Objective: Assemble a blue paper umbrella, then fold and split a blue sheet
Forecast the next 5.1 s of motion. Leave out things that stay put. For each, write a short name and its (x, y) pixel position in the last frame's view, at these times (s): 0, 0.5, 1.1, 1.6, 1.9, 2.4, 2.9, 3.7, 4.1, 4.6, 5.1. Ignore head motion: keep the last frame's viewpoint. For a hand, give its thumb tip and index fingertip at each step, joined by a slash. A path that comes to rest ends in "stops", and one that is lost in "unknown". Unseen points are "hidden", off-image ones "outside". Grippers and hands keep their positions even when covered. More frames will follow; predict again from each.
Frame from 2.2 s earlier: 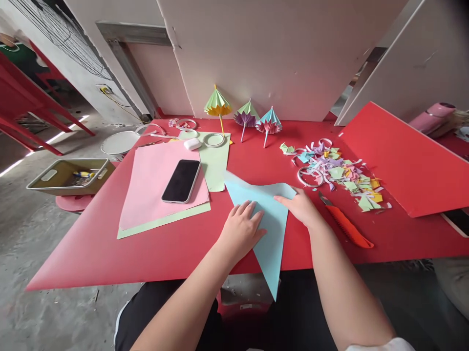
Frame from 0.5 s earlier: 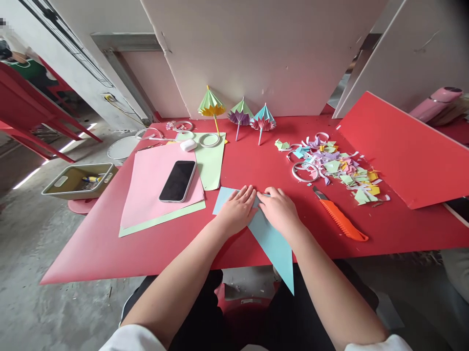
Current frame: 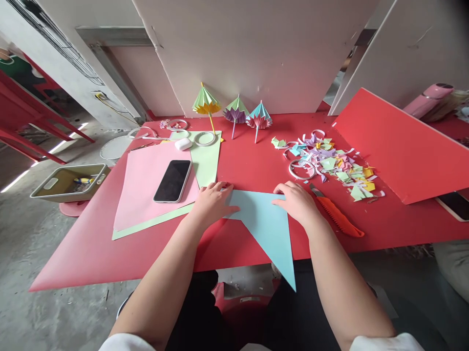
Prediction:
light blue paper sheet: (264, 218) (261, 195) (229, 198) (241, 192) (242, 191) (237, 191) (234, 185) (242, 187) (233, 220) (244, 216) (241, 206)
left hand: (238, 206)/(233, 187) (223, 187)/(227, 189) (227, 192)/(228, 200) (212, 193)/(222, 196) (214, 193)/(220, 195) (229, 191)/(234, 191) (214, 190)/(219, 191) (225, 193)/(230, 185) (229, 201)/(235, 203) (223, 201)/(229, 205) (215, 197)/(221, 199)
right hand: (275, 200)/(276, 196) (277, 177)/(279, 182) (238, 190)/(230, 193) (292, 170)/(287, 173) (279, 173)/(273, 161) (250, 185)/(241, 186) (290, 172)/(281, 169) (272, 178)/(263, 176) (244, 196)/(238, 202) (273, 187)/(270, 193) (271, 181)/(264, 180)

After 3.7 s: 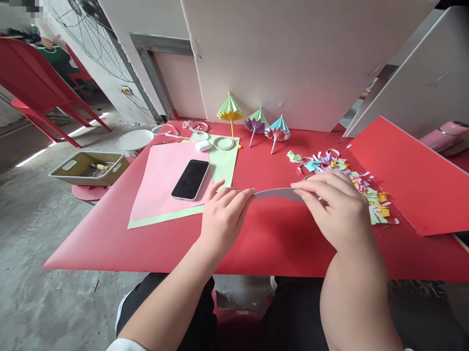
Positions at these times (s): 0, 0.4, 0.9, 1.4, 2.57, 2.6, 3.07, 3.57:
light blue paper sheet: (270, 194) (258, 225) (269, 222) (268, 212) (261, 224) (261, 224) (264, 224) (266, 226)
left hand: (252, 198)/(258, 191) (256, 206)/(260, 209) (250, 205)/(254, 210) (242, 200)/(246, 203) (255, 206)/(250, 218) (255, 206)/(250, 217) (254, 206)/(248, 216) (254, 210)/(249, 218)
right hand: (302, 189)/(294, 186) (272, 203)/(266, 208) (300, 198)/(297, 204) (299, 192)/(293, 191) (275, 201)/(271, 207) (276, 201)/(273, 206) (289, 197)/(287, 203) (298, 196)/(293, 197)

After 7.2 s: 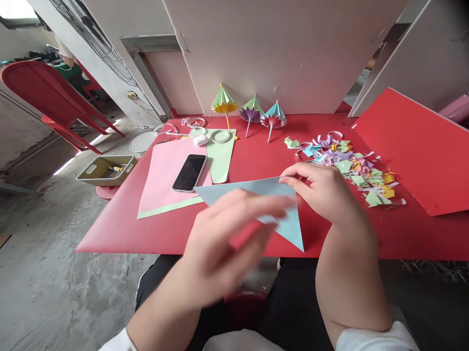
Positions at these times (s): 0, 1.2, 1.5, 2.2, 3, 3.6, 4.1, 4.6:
light blue paper sheet: (260, 190) (252, 205) (257, 206) (278, 194) (248, 197) (257, 199) stops
left hand: (262, 207)/(279, 195) (241, 197)/(247, 198) (241, 200)/(244, 205) (220, 198)/(223, 198) (239, 187)/(243, 188) (246, 177)/(249, 176) (251, 173)/(256, 167) (253, 171)/(257, 165)
right hand: (284, 178)/(283, 182) (262, 190)/(250, 189) (266, 189)/(261, 196) (294, 170)/(288, 173) (254, 185)/(255, 179) (280, 189)/(295, 193) (280, 167)/(286, 176) (282, 167)/(281, 174)

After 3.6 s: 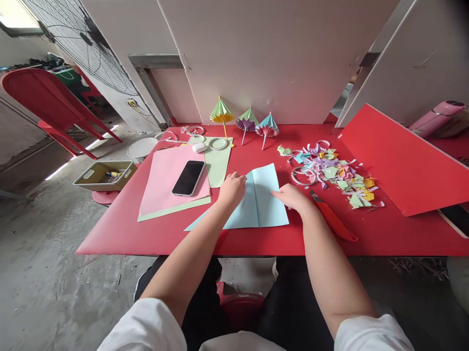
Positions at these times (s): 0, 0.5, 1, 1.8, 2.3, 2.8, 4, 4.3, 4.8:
left hand: (241, 182)/(244, 182) (246, 179)/(251, 173) (248, 177)/(252, 171) (246, 179)/(251, 173) stops
right hand: (272, 194)/(285, 197) (272, 173)/(278, 182) (274, 173)/(274, 180) (273, 177)/(276, 186) (275, 180)/(275, 186) (276, 183)/(280, 192) (277, 184)/(279, 193) (278, 184)/(281, 193) (274, 188)/(286, 198)

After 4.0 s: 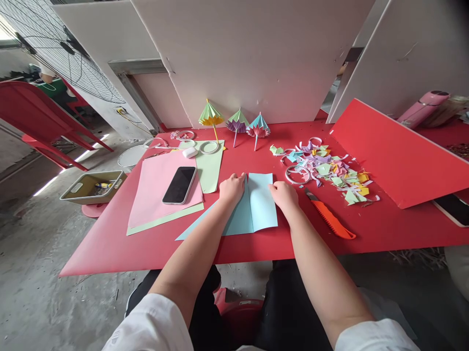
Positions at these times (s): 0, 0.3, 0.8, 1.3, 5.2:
left hand: (240, 182)/(244, 175) (240, 182)/(244, 175) (240, 187)/(245, 178) (244, 194)/(245, 183) (225, 223)/(229, 216)
right hand: (271, 185)/(274, 194) (272, 185)/(276, 194) (268, 190)/(281, 200) (273, 194)/(273, 201) (274, 200)/(275, 209)

